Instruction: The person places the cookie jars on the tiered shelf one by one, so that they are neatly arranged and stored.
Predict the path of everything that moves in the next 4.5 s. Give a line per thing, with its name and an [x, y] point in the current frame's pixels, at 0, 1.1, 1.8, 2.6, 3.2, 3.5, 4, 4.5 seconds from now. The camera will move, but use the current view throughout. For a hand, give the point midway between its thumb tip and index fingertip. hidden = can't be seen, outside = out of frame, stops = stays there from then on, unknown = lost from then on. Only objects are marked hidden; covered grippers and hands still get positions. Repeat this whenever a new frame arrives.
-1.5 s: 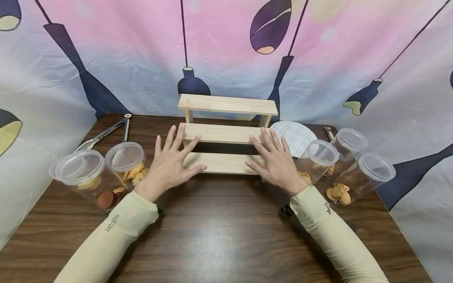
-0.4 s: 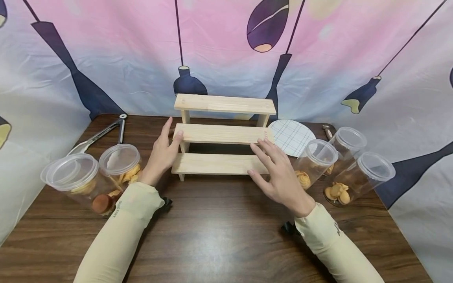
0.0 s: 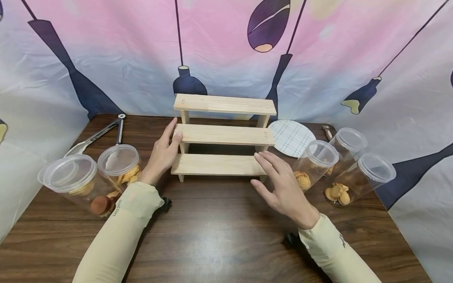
clear jar of round golden cookies: [311, 166] [311, 166] [311, 166] [308, 167] [304, 165] [307, 154] [294, 123] [262, 90]
right hand: [249, 168] [297, 150] [305, 147] [304, 151] [302, 146] [305, 132] [292, 94] [255, 56]

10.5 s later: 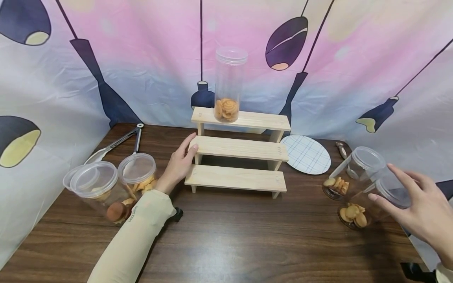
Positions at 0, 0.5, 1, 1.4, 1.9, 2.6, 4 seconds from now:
clear jar of small round biscuits: [372, 203] [372, 203] [372, 203] [372, 202] [371, 201] [354, 178] [311, 95]
right hand: [376, 178] [374, 180] [374, 180] [373, 179] [373, 179] [357, 156] [311, 64]

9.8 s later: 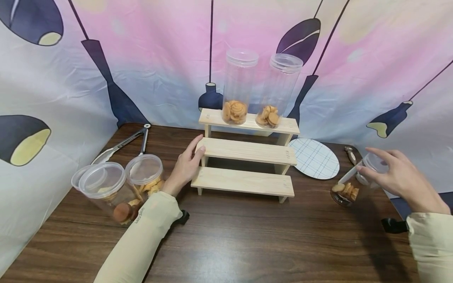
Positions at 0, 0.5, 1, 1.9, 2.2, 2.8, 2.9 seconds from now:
clear jar of mixed brown biscuits: [361, 178] [361, 179] [360, 177] [338, 145] [317, 130] [264, 123] [256, 122]
right hand: [358, 157] [359, 158] [358, 155] [334, 119] [310, 106] [251, 97] [243, 96]

